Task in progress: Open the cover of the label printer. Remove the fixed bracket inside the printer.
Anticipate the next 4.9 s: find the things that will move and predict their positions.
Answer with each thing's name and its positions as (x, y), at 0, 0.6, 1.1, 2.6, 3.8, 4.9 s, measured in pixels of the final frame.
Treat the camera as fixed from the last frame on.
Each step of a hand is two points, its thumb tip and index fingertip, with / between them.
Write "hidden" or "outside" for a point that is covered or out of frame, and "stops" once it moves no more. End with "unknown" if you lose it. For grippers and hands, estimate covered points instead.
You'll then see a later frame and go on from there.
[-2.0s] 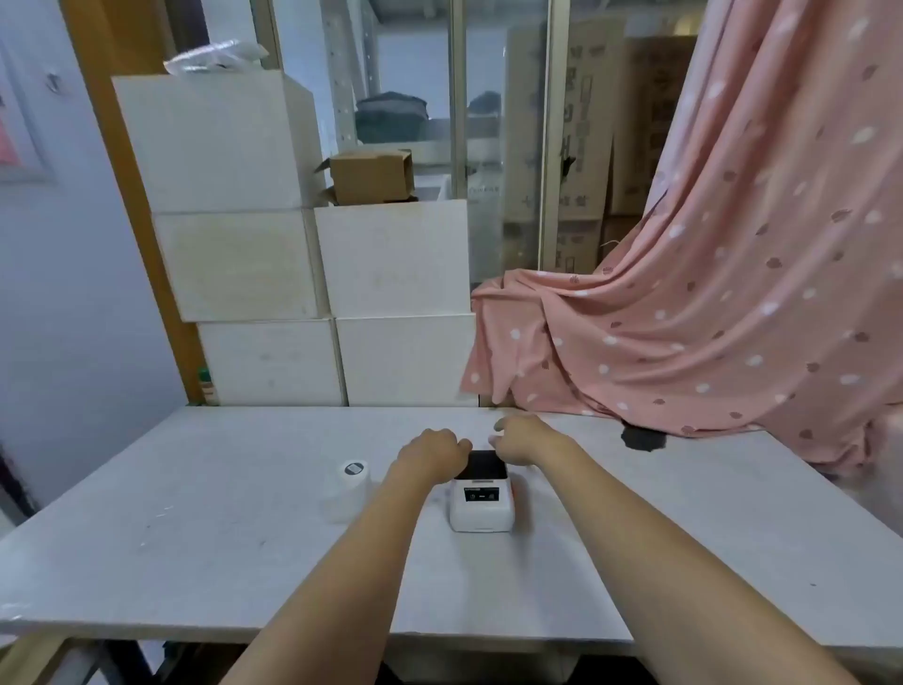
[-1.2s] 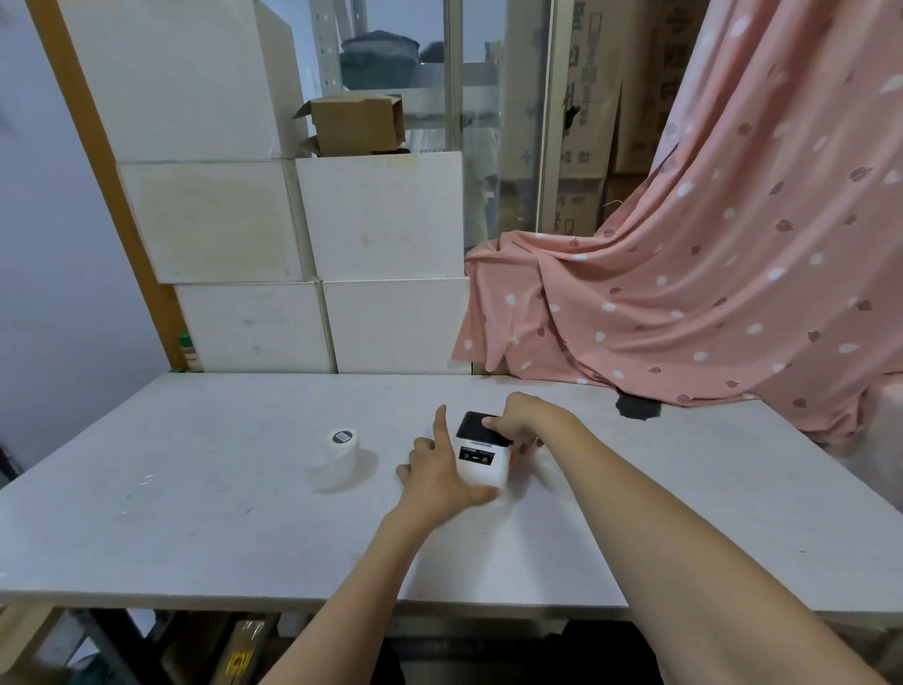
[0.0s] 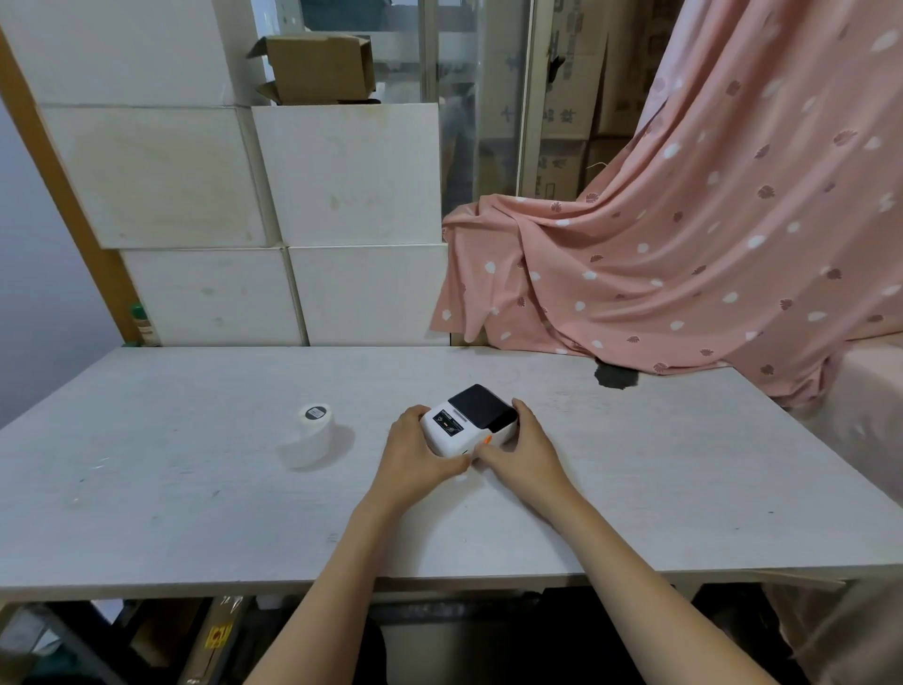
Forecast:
white label printer with black lid: (468, 422) (469, 421) (468, 421) (475, 431) (483, 430) (502, 442)
left hand: (476, 453)/(439, 417) (476, 450)/(431, 402) (471, 452)/(433, 407) (458, 449)/(441, 399) (463, 449)/(451, 399) (461, 443)/(467, 424)
right hand: (472, 446)/(508, 400) (472, 450)/(497, 400) (472, 451)/(498, 398) (490, 437)/(472, 380) (532, 420)/(515, 384) (506, 388)/(495, 390)

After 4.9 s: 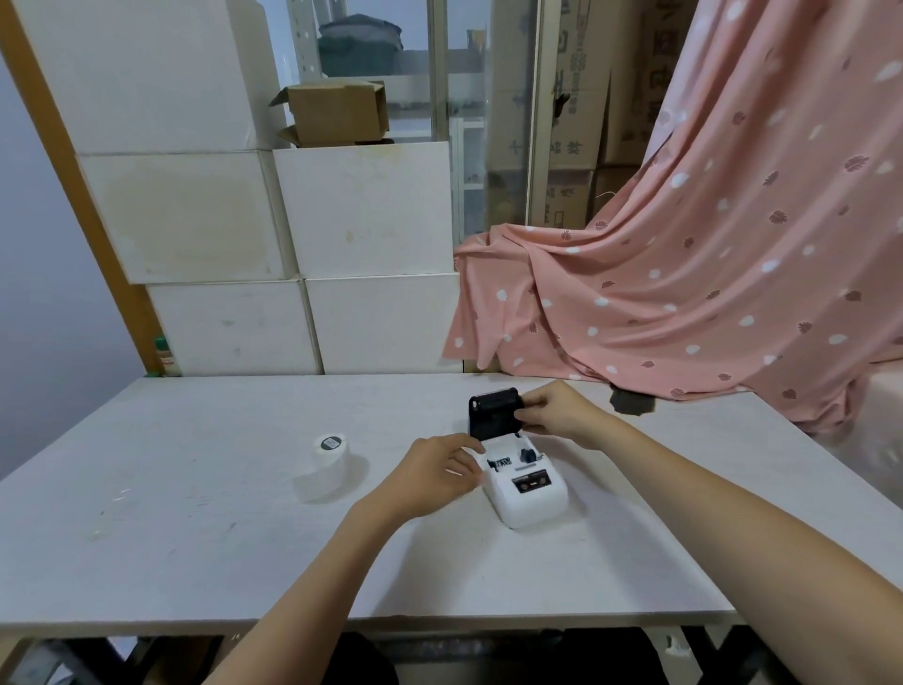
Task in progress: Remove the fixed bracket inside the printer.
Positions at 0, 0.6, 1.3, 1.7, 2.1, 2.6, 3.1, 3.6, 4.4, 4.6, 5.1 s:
small white spindle bracket: (506, 459) (506, 459) hidden hidden hidden hidden hidden (504, 444) (584, 413) (594, 433) (588, 452)
left hand: (476, 475)/(482, 455) (502, 477)/(503, 456) (483, 513)/(509, 481) (489, 509)/(500, 496) (484, 518)/(507, 493) (484, 520)/(506, 492) (484, 521)/(510, 488) (487, 520)/(507, 480) (469, 484)/(483, 471) (473, 470)/(478, 460) (527, 501)/(500, 462)
right hand: (520, 417)/(509, 419) (495, 416)/(489, 408) (518, 452)/(505, 448) (525, 465)/(509, 463) (523, 459)/(506, 473) (523, 464)/(505, 469) (516, 460)/(506, 473) (512, 439)/(503, 459) (564, 426)/(578, 416) (582, 445)/(594, 435) (586, 459)/(595, 449)

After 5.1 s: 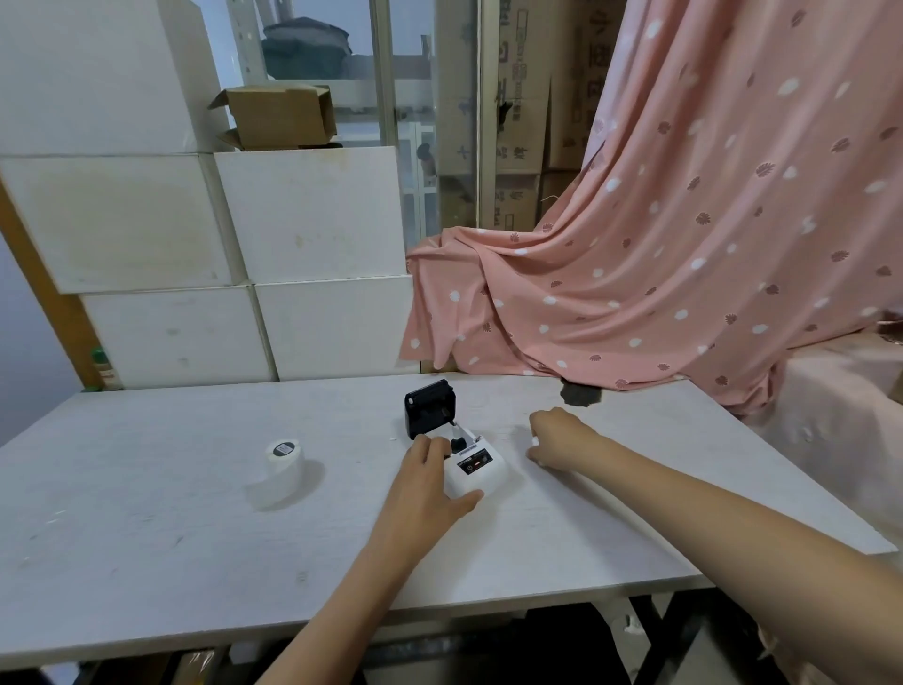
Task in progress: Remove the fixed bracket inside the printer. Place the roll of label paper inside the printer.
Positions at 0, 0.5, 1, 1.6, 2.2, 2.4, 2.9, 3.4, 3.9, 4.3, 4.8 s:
white label printer with black lid: (460, 455) (450, 453) (443, 453) (439, 459) stops
roll of white label paper: (284, 462) (284, 462) (284, 462) (284, 462) (284, 462) (284, 462) (281, 460) (278, 459) (312, 373) (423, 360) (432, 370)
left hand: (479, 492)/(452, 457) (453, 488)/(422, 438) (426, 491)/(419, 453) (415, 489)/(387, 426) (419, 499)/(405, 449) (374, 489)/(378, 440) (317, 455)/(300, 429) (296, 466)/(281, 454) (344, 377)/(326, 352) (424, 365)/(427, 363) (431, 373)/(431, 375)
right hand: (536, 449)/(544, 439) (504, 429)/(517, 425) (418, 469)/(458, 462) (463, 490)/(457, 451) (478, 491)/(454, 442) (457, 468)/(450, 412) (390, 384)/(399, 373) (309, 428)/(315, 411) (321, 368)/(333, 381) (425, 358)/(425, 356) (450, 380)/(429, 358)

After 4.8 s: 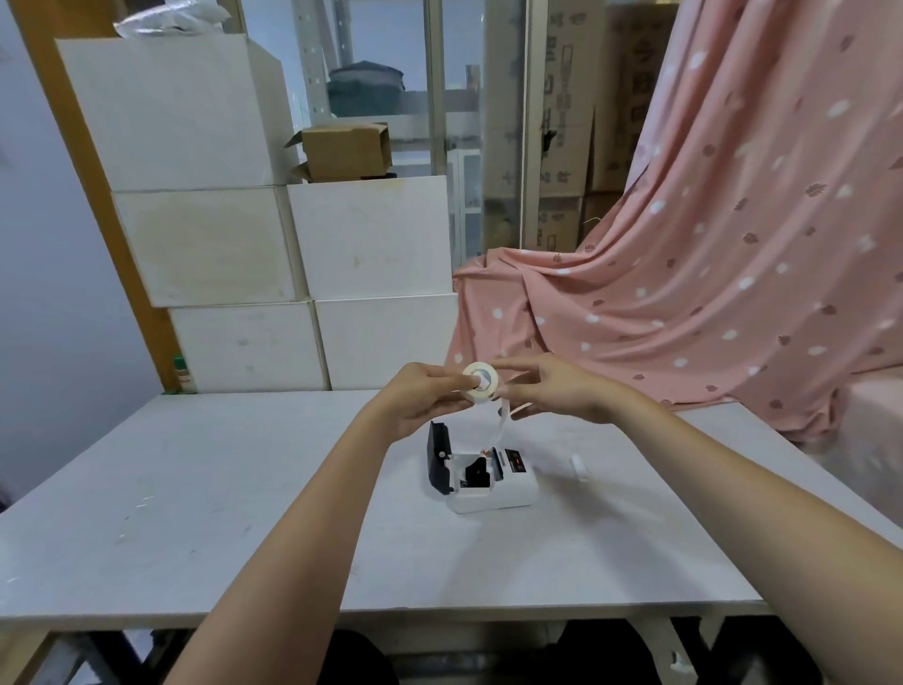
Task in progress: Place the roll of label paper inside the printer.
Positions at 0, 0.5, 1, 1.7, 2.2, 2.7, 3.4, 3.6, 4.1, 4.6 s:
roll of white label paper: (480, 381) (471, 373) (475, 365) (472, 361) (473, 360) (476, 391) (484, 417) (490, 438) (498, 419) (495, 422)
left hand: (478, 384)/(477, 387) (470, 372)/(464, 378) (477, 371)/(471, 363) (473, 368)/(472, 357) (472, 365)/(476, 364) (475, 389)/(475, 365) (464, 377)/(476, 375) (450, 432)/(438, 386) (492, 478)/(501, 454) (488, 488)/(475, 453)
right hand: (496, 392)/(476, 370) (507, 389)/(474, 377) (473, 360)/(477, 343) (478, 374)/(475, 350) (475, 362)/(464, 335) (477, 395)/(471, 361) (486, 424)/(477, 390) (494, 439)/(476, 420) (498, 421)/(486, 401) (490, 422)/(490, 403)

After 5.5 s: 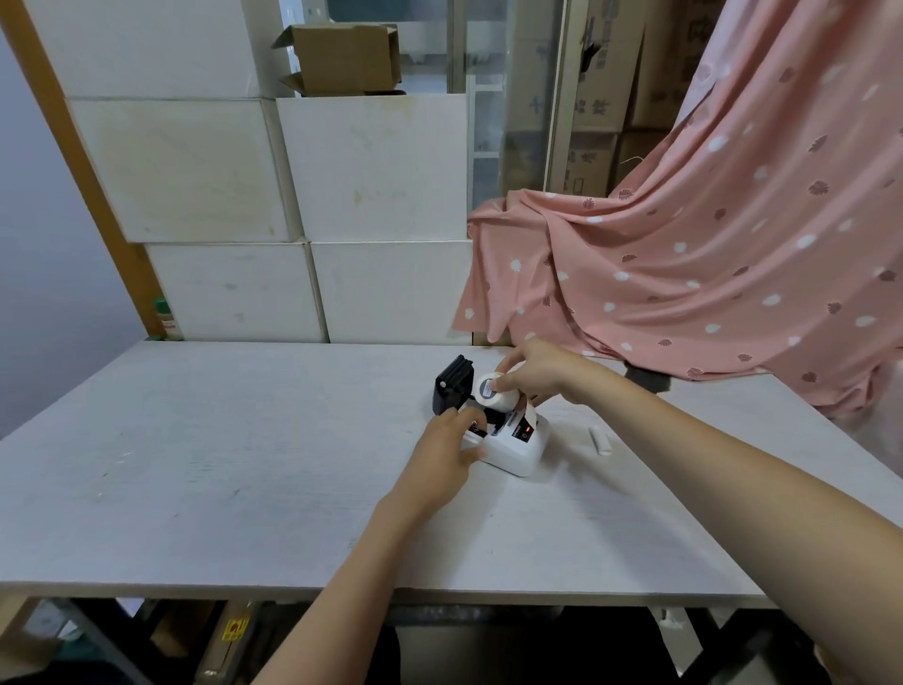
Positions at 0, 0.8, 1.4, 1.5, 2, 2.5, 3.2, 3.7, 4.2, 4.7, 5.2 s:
roll of white label paper: (494, 391) (487, 413) (484, 414) (485, 414) (482, 412) (490, 412) stops
left hand: (480, 444)/(484, 429) (479, 448)/(483, 433) (478, 446)/(485, 430) (479, 445)/(485, 431) (484, 445)/(485, 427) (479, 440)/(488, 418) (483, 442)/(492, 417) (485, 447)/(491, 417) (487, 447)/(489, 409) (489, 456)/(500, 419) (491, 462)/(507, 426)
right hand: (489, 387)/(498, 380) (485, 424)/(484, 400) (485, 423)/(473, 410) (486, 423)/(478, 413) (481, 415)/(470, 394) (500, 403)/(522, 404) (513, 408)/(522, 407) (514, 404)/(516, 404) (527, 407)/(530, 407) (549, 421)/(552, 419) (557, 426)/(560, 425)

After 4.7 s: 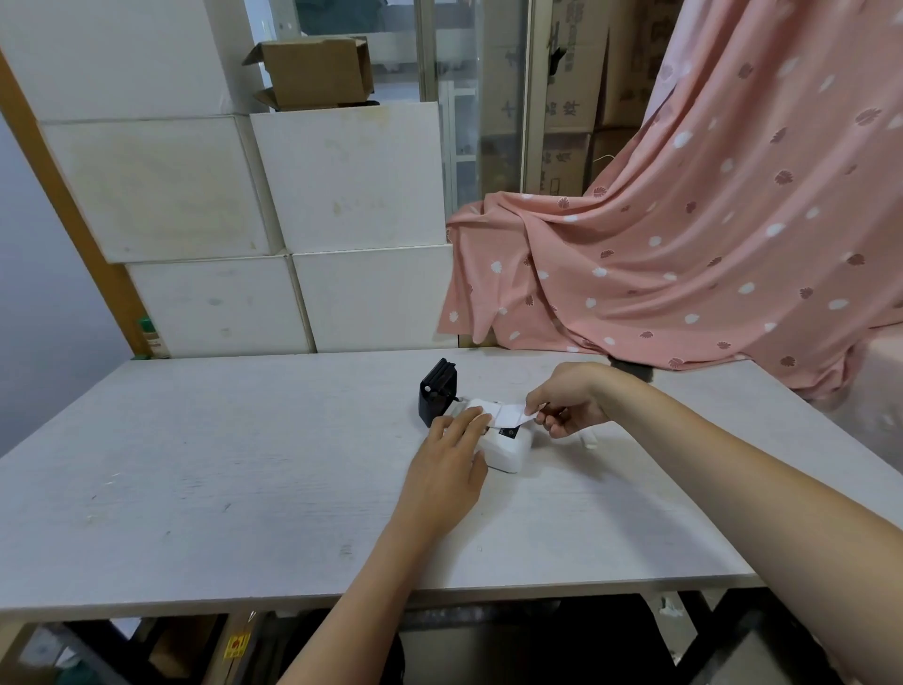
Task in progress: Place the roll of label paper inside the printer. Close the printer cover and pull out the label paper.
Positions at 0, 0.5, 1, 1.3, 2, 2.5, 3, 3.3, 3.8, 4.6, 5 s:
left hand: (477, 456)/(486, 419) (479, 461)/(493, 425) (487, 457)/(498, 423) (492, 460)/(503, 422) (437, 390)/(450, 382) (469, 415)/(482, 399) (479, 414)/(487, 399) (488, 425)/(495, 408) (534, 452)/(498, 421) (497, 471)/(489, 415) (458, 467)/(475, 411)
right hand: (533, 418)/(536, 416) (542, 422)/(544, 421) (552, 425)/(555, 425) (553, 422)/(552, 432) (549, 423)/(547, 426) (552, 421)/(550, 422) (545, 409)/(543, 412) (540, 411)/(540, 414) (545, 422)/(546, 426) (527, 388)/(528, 407) (480, 386)/(499, 424)

